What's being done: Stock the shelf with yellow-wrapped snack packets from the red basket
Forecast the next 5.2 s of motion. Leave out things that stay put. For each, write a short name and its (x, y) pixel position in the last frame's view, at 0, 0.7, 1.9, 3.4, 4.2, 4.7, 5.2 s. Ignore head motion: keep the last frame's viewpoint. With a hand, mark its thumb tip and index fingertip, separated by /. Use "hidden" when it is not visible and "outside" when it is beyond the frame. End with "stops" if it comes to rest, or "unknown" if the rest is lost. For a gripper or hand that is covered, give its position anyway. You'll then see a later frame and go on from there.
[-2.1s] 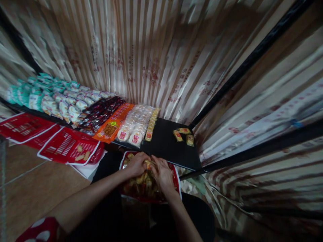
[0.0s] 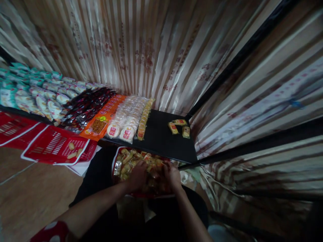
yellow snack packet: hidden hidden (170, 124) (163, 103) (157, 103) stops
left hand: (144, 171)/(149, 169) (145, 169)/(149, 168) (164, 134)/(166, 130) (167, 111)/(169, 108) (167, 108)/(164, 108) unknown
right hand: (165, 165)/(162, 162) (158, 169)/(155, 166) (168, 130)/(167, 130) unknown

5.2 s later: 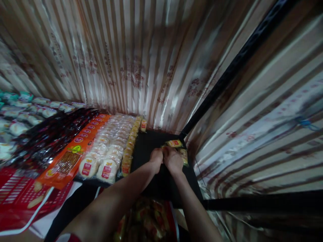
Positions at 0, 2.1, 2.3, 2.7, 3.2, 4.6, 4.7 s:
yellow snack packet: (165, 151) (143, 128) stops
yellow snack packet: (175, 143) (175, 143) (172, 146) (166, 152) (158, 161) (144, 130) (144, 130)
right hand: (166, 149)/(164, 148) (151, 133)/(151, 128) (166, 137)/(165, 133) (158, 149)/(154, 146) (161, 164)/(158, 159) (142, 133)/(146, 132) (142, 133)/(146, 133)

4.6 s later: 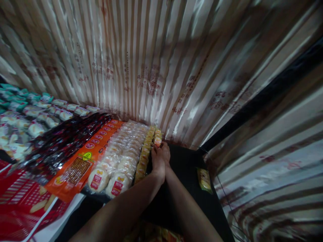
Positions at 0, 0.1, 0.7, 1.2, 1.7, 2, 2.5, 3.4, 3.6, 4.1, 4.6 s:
yellow snack packet: (204, 179) (204, 179) (204, 179) (204, 179) (192, 178) (177, 182) (167, 170) (155, 148) (155, 148) (153, 147) (152, 151)
right hand: (154, 145)/(158, 144) (154, 145)/(158, 144) (158, 149)/(157, 148) (178, 158)/(177, 155) (192, 183)/(190, 172) (179, 182)/(177, 175) (168, 176)/(169, 172) (156, 152)/(157, 151) (157, 155)/(157, 152) (157, 157)/(155, 153) (165, 184)/(162, 175)

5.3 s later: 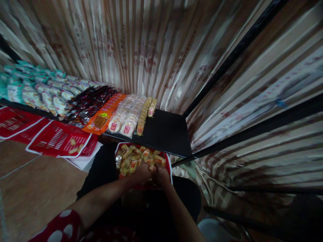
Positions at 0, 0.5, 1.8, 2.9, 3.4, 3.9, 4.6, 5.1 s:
yellow snack packet: (152, 168) (158, 159) (151, 114) (150, 117) stops
yellow snack packet: hidden hidden hidden hidden hidden hidden (155, 153) (159, 130)
left hand: (149, 170)/(151, 170) (153, 162)/(157, 156) (154, 119)/(152, 117) (157, 130)/(157, 128) (151, 158)/(154, 158) (149, 163)/(151, 160) unknown
right hand: (156, 171)/(154, 164) (161, 162)/(159, 157) (153, 118)/(154, 116) (157, 129)/(155, 126) (157, 157)/(153, 156) unknown

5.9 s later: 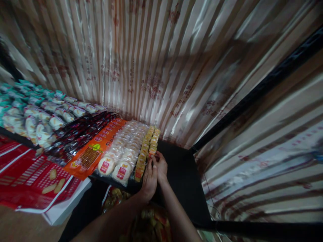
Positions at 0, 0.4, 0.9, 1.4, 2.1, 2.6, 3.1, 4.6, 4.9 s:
yellow snack packet: hidden hidden hidden hidden hidden hidden (143, 212) (150, 159) (150, 158)
left hand: (154, 167)/(151, 159) (153, 166)/(154, 160) (154, 166)/(152, 160) (156, 201)/(160, 194) (131, 224)/(133, 214) (126, 220)/(129, 206) unknown
right hand: (153, 155)/(155, 152) (153, 156)/(154, 151) (154, 160)/(156, 153) (162, 194)/(159, 185) (140, 219)/(135, 212) (142, 214)/(138, 207) (153, 220)/(153, 207) (154, 159)/(155, 153) (158, 155)/(158, 150)

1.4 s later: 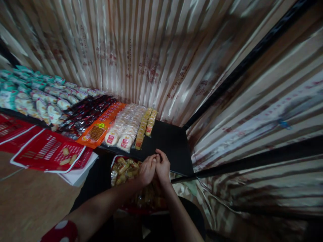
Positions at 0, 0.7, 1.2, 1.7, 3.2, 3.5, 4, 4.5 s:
yellow snack packet: hidden hidden hidden (144, 168) (149, 133) stops
left hand: (154, 159)/(157, 156) (135, 177)/(137, 172) (131, 175)/(133, 168) unknown
right hand: (158, 156)/(156, 151) (142, 174)/(138, 171) (144, 172)/(140, 168) (151, 172)/(151, 166) (152, 133)/(154, 129) (155, 130)/(156, 127) (155, 119)/(152, 118) (156, 121)/(156, 119)

